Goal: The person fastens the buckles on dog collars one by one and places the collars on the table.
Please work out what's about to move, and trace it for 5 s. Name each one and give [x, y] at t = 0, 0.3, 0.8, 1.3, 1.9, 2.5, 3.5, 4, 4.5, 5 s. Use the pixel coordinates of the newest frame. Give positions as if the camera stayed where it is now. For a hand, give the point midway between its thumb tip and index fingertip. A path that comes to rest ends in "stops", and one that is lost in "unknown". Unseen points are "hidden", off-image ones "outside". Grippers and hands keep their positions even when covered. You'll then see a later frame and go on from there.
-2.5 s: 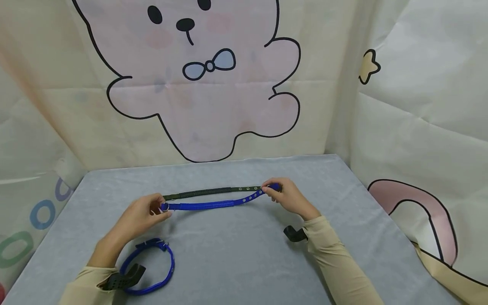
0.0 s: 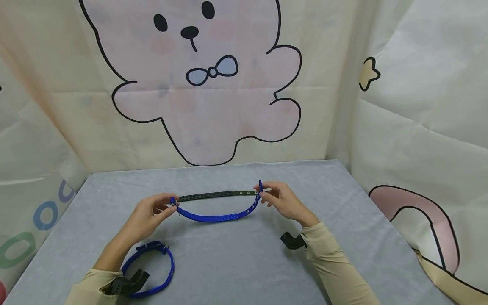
blue dog collar: [216, 219] [215, 219] [214, 218] [215, 225] [214, 230] [212, 239] [211, 238] [205, 244] [207, 245] [211, 239]
left hand: [180, 205] [179, 203] [181, 199] [186, 200] [185, 202] [194, 205] [209, 216] [211, 217] [222, 230] [224, 234]
right hand: [260, 193] [259, 191] [255, 192] [250, 193] [242, 200] [233, 212] [224, 223] [221, 224] [215, 224] [216, 227]

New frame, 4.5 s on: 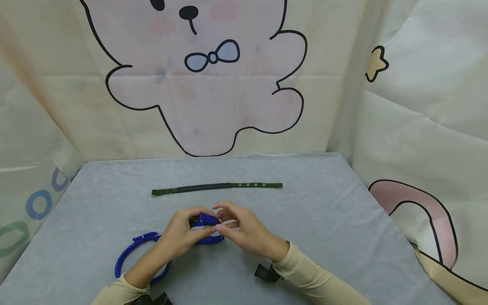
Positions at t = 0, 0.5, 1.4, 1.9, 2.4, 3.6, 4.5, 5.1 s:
blue dog collar: [206, 239] [210, 234] [204, 239] [203, 239] [200, 241] [201, 247] [207, 248] [203, 246]
left hand: [221, 224] [223, 228] [216, 218] [215, 213] [213, 215] [217, 217] [223, 228] [219, 224]
right hand: [214, 218] [215, 222] [226, 209] [227, 213] [224, 216] [221, 220] [218, 222] [220, 218]

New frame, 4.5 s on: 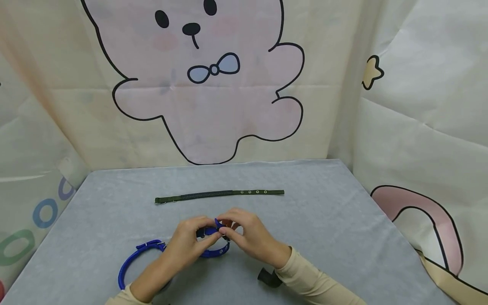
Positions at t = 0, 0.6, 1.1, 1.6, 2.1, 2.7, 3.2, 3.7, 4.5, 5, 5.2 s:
blue dog collar: [210, 252] [206, 251] [207, 249] [209, 251] [209, 250] [210, 245] [210, 244] [211, 243] [208, 246] [207, 254] [207, 251]
left hand: [225, 233] [222, 230] [224, 228] [226, 228] [224, 226] [225, 224] [225, 224] [226, 226] [222, 221] stops
right hand: [220, 227] [222, 223] [221, 225] [228, 214] [235, 206] [242, 200] [244, 200] [242, 201] [228, 214] [229, 218] [228, 219]

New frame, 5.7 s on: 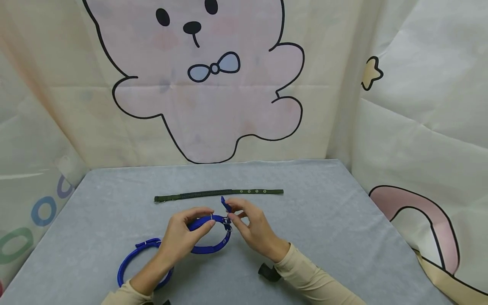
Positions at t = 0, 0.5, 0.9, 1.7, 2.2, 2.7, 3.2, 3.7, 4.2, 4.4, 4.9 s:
blue dog collar: [205, 249] [204, 252] [205, 250] [203, 246] [203, 241] [208, 235] [208, 237] [201, 249] [197, 265] [196, 273] [196, 280]
left hand: [218, 218] [217, 218] [218, 217] [212, 210] [209, 207] [200, 204] [198, 209] [193, 216] [190, 233] [189, 239] [191, 247]
right hand: [230, 211] [228, 215] [225, 216] [222, 216] [224, 211] [232, 202] [232, 206] [223, 218] [217, 233] [215, 241] [217, 249]

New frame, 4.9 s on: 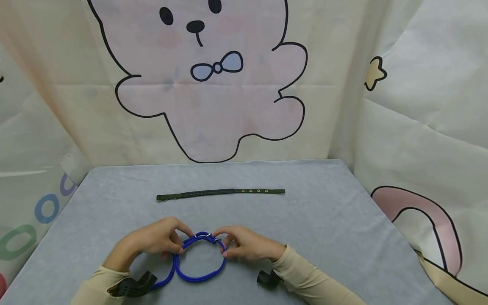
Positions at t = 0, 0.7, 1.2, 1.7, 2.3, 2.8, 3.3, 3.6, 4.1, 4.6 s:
left hand: [193, 246] [192, 251] [191, 252] [195, 240] [189, 212] [176, 197] [161, 192] [162, 199] [170, 200] [163, 190]
right hand: [219, 248] [217, 248] [217, 249] [218, 247] [229, 227] [243, 209] [262, 193] [274, 187] [276, 188] [278, 188]

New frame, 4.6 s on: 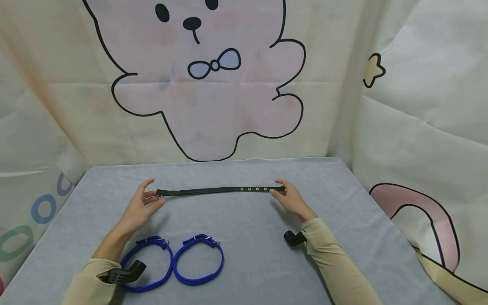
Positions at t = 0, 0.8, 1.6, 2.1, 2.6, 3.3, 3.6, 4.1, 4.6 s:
dark green dog collar: [220, 190] [220, 189] [217, 206] [216, 219] [216, 226] [208, 238] [207, 247] stops
left hand: [161, 189] [165, 200] [162, 187] [163, 181] [165, 183] [166, 184] [176, 189] [185, 194] [190, 197]
right hand: [276, 186] [275, 191] [273, 177] [269, 177] [261, 188] [247, 201] [243, 204] stops

